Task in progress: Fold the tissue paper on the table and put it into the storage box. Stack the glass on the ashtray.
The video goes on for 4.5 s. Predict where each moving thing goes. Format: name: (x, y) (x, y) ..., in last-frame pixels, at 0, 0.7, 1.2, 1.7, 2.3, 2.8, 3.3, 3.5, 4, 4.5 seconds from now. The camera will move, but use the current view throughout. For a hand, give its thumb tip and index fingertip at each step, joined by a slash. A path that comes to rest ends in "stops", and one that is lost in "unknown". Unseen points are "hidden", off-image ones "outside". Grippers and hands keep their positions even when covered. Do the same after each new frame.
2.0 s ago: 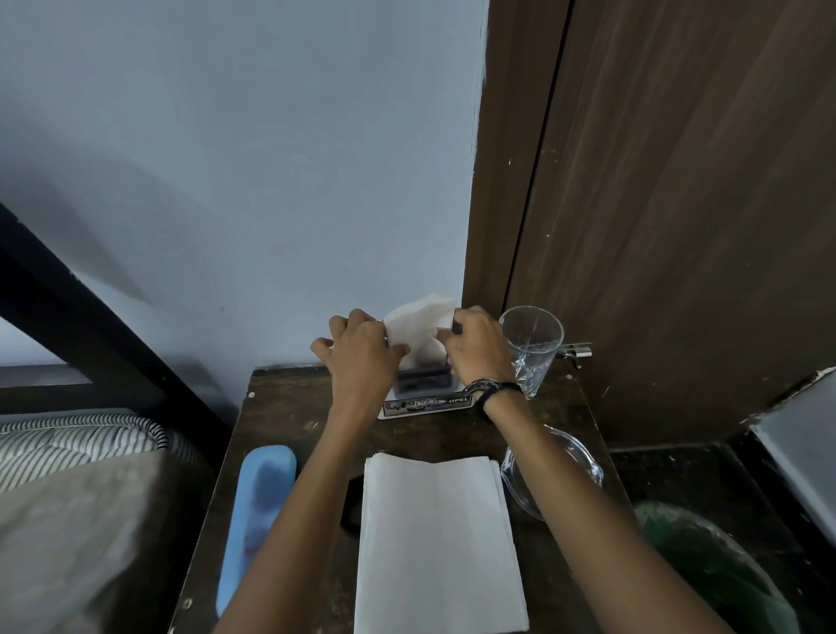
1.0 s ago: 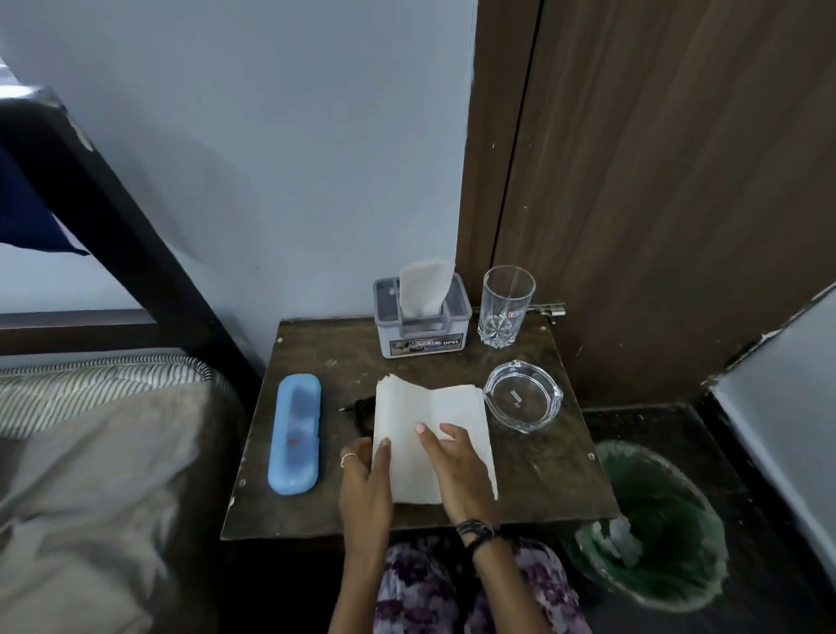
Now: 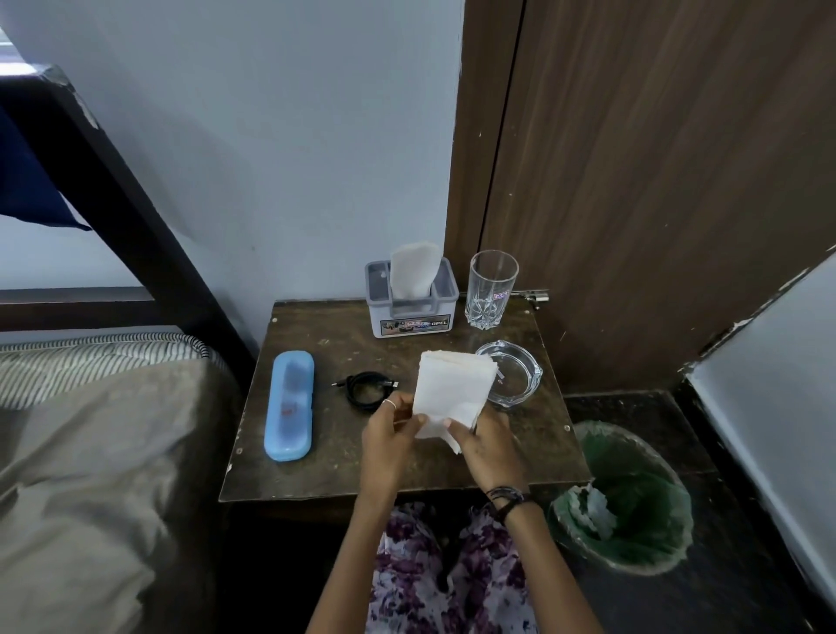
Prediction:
white tissue paper sheet: (452, 395) (422, 254) (426, 264) (426, 273) (417, 281) stops
left hand: (420, 416)/(425, 406) (397, 292)/(390, 282) (391, 293)/(392, 285) (389, 296)/(395, 298) (394, 289)/(385, 290) (392, 293)/(385, 297) (393, 281)/(390, 289) (394, 287)/(391, 292) (455, 355)/(463, 339) (509, 303)/(482, 263)
right hand: (449, 418)/(450, 395) (441, 288)/(444, 297) (433, 291)/(430, 283) (423, 290)/(434, 287) (423, 297)/(438, 288) (435, 294)/(440, 263) (430, 286)/(439, 295) (428, 288)/(436, 293) (469, 339)/(462, 326) (492, 315)/(518, 277)

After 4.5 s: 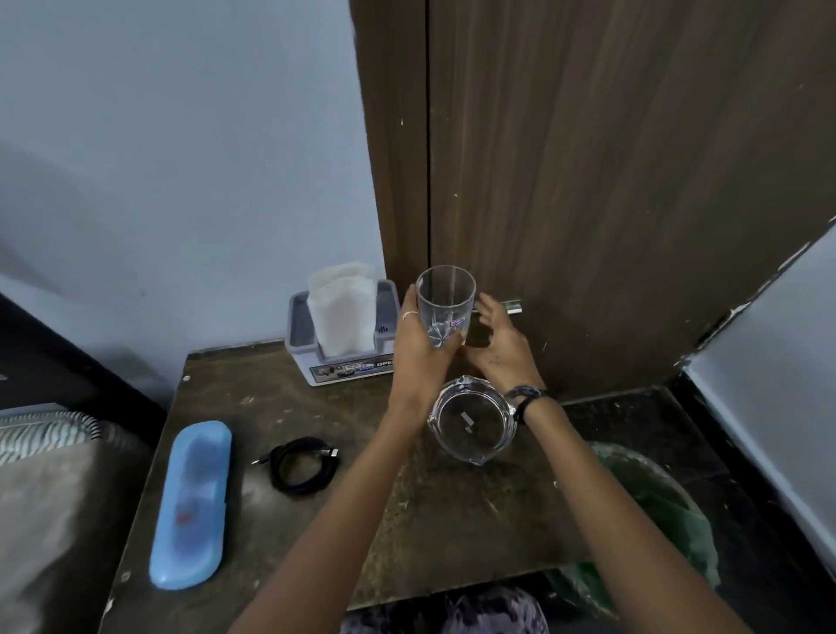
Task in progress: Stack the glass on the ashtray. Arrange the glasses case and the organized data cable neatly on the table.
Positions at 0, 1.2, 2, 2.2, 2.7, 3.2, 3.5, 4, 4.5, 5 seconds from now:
clear drinking glass: (445, 307) (478, 391) (473, 390) (474, 390) (460, 343) (449, 305) stops
clear glass ashtray: (472, 420) (472, 420) (472, 420) (473, 424) (460, 372) (449, 335) stops
coiled black data cable: (302, 467) (302, 467) (302, 467) (302, 467) (302, 467) (302, 467) (302, 467) (302, 467) (297, 473) (256, 401)
left hand: (468, 333)/(429, 285) (495, 430)/(450, 349) (458, 456)/(437, 401) (454, 452)/(444, 417) (454, 396)/(439, 372) (446, 355)/(430, 340) (445, 352)/(429, 335) (449, 397)/(430, 352) (298, 509)/(300, 478) (251, 426)/(264, 423)
right hand: (450, 348)/(478, 295) (462, 425)/(504, 374) (469, 447)/(520, 394) (468, 453)/(509, 411) (469, 394)/(498, 356) (460, 354)/(483, 320) (459, 350)/(482, 317) (457, 367)/(486, 330) (322, 493)/(314, 459) (278, 413)/(278, 410)

